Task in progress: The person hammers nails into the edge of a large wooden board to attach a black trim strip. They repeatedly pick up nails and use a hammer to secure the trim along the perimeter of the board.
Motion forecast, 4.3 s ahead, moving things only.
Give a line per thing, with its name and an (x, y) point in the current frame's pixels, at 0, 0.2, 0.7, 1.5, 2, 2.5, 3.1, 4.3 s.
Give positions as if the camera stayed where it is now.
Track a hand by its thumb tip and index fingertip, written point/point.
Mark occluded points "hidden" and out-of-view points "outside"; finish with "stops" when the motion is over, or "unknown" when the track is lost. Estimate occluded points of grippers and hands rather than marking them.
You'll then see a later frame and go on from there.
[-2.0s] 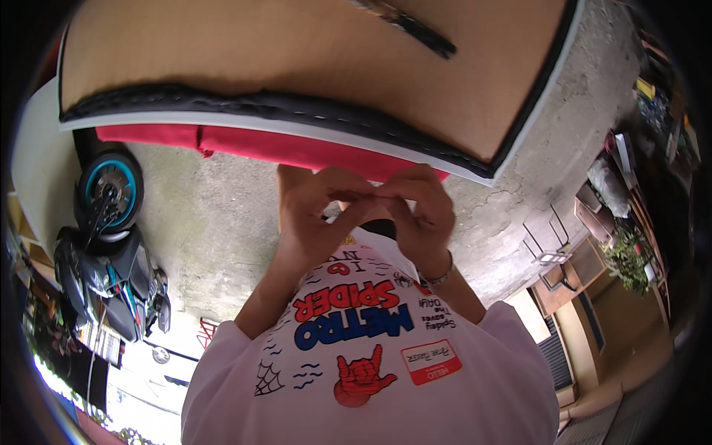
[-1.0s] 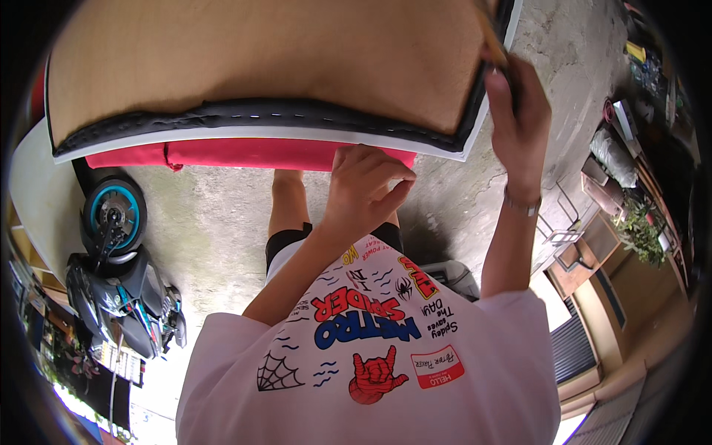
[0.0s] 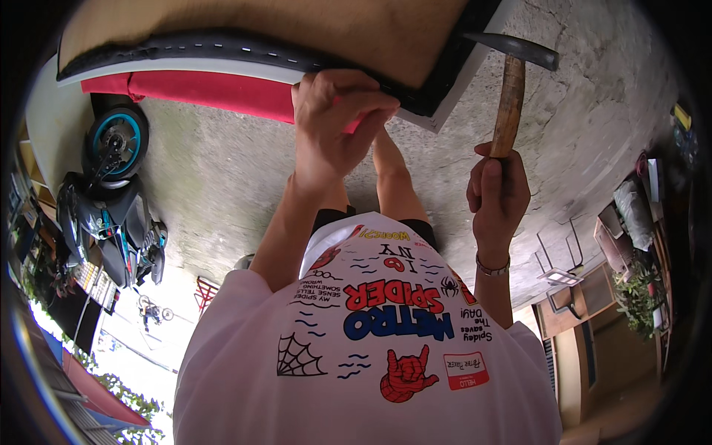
hammer with wooden handle: (510, 102) (516, 104) (506, 112) (514, 106) (486, 116) (516, 110) (502, 123) (513, 121)
left hand: (382, 108)/(387, 99) (380, 101)/(383, 93) (385, 96)/(386, 88) (396, 96)/(397, 86) (396, 94)/(396, 86) (394, 95)/(396, 86) (382, 106)/(388, 92) (388, 100)/(406, 94)
right hand: (490, 161)/(476, 149) (495, 165)/(481, 154) (489, 177)/(478, 163) (512, 182)/(499, 170) (494, 180)/(483, 176) (508, 180)/(490, 176) (499, 189)/(484, 181) (505, 185)/(489, 183)

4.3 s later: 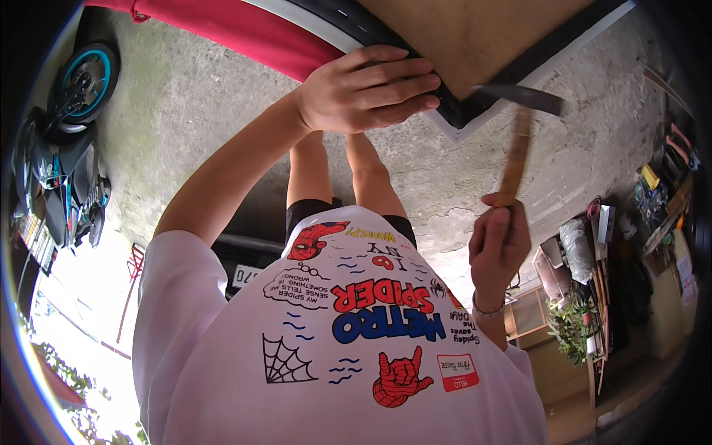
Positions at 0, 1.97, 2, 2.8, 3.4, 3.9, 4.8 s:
hammer with wooden handle: (517, 152) (511, 178) (511, 176) (509, 175) (507, 177) (506, 176) (488, 146)
left hand: (411, 100)/(436, 102) (411, 125)/(436, 108) (409, 124)/(435, 107) (432, 90)/(432, 86) (422, 82)/(428, 80) (421, 84)/(427, 80) (419, 90)/(424, 84)
right hand: (500, 205)/(483, 200) (484, 230)/(472, 218) (484, 229)/(472, 217) (485, 225)/(472, 213) (482, 227)/(470, 215) (481, 227)/(469, 214) (474, 205)/(472, 193)

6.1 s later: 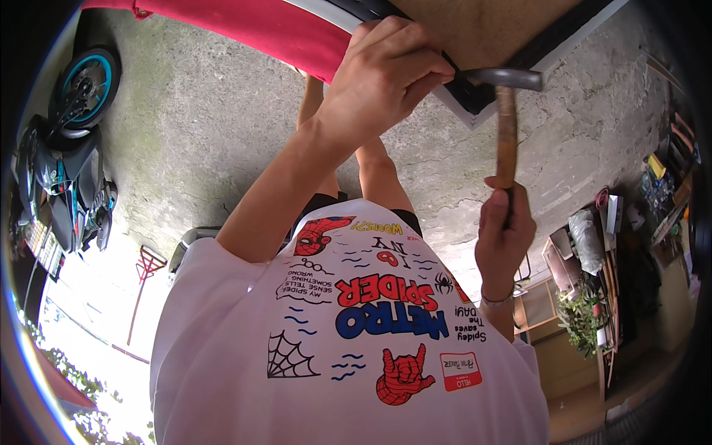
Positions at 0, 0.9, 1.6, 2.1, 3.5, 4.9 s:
hammer with wooden handle: (507, 131) (512, 139) (548, 149) (549, 138) (516, 142) (530, 152)
left hand: (440, 81)/(443, 74) (409, 75)/(422, 73) (411, 79)/(446, 78) (413, 74)/(449, 77) (422, 80)/(440, 31) (450, 73)/(484, 57)
right hand: (501, 188)/(492, 180) (498, 194)/(487, 185) (509, 199)/(497, 184) (523, 191)/(503, 183) (498, 193)/(489, 182) (507, 203)/(496, 191)

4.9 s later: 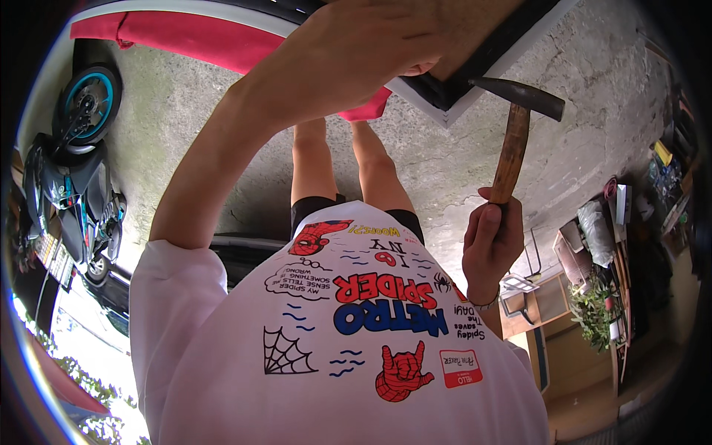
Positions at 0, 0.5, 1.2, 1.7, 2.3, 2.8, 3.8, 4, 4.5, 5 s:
hammer with wooden handle: (515, 147) (514, 148) (514, 144) (496, 126) (530, 129) (492, 120) (486, 126) (501, 127) (510, 125) (532, 128)
left hand: (413, 73)/(444, 51) (413, 65)/(409, 58) (416, 70)/(409, 63) (413, 73)/(408, 67) (414, 73)/(409, 67) (412, 73)/(406, 68) (396, 79)/(417, 28) (403, 79)/(419, 30) (381, 75)/(413, 74) (391, 69)/(418, 71)
right hand: (491, 202)/(481, 190) (490, 205)/(479, 193) (490, 204)/(479, 189) (481, 192)/(477, 178) (500, 192)/(486, 180) (486, 186)/(474, 177) (480, 187)/(468, 175) (482, 188)/(471, 175) (486, 188)/(473, 174) (501, 191)/(484, 178)

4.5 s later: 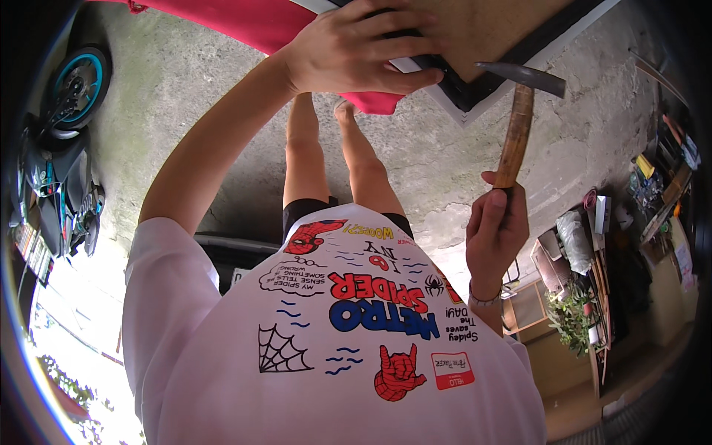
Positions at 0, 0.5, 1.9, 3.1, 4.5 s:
hammer with wooden handle: (518, 130) (540, 134) (524, 134) (531, 140) (530, 150)
left hand: (402, 71)/(436, 73) (412, 67)/(442, 71) (418, 75)/(453, 57) (414, 72)/(410, 65) (414, 74)/(430, 62)
right hand: (495, 187)/(481, 174) (510, 190)/(492, 178) (498, 190)/(482, 179) (509, 192)/(495, 183) (507, 199)/(490, 189)

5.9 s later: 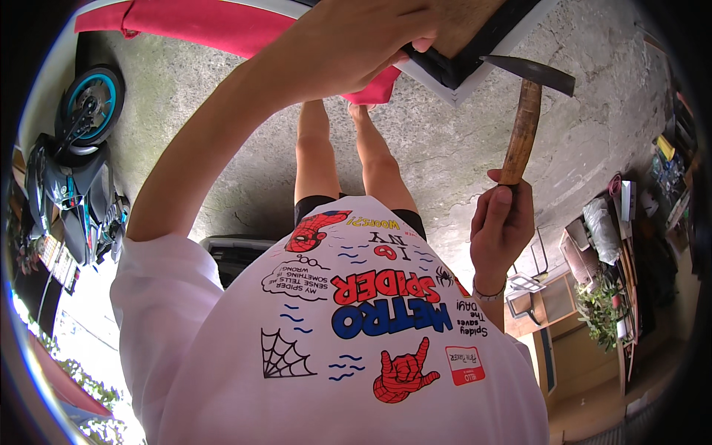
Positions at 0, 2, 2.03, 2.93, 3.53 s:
hammer with wooden handle: (525, 126) (530, 112) (534, 117) (498, 106) (479, 110)
left hand: (410, 52)/(421, 38) (380, 57)/(386, 55) (380, 59)/(386, 57) (383, 55)/(390, 47) (383, 55)/(394, 44)
right hand: (503, 183)/(487, 173) (493, 175)/(485, 167) (491, 177)/(484, 169) (497, 169)/(484, 163) (482, 169)/(477, 162)

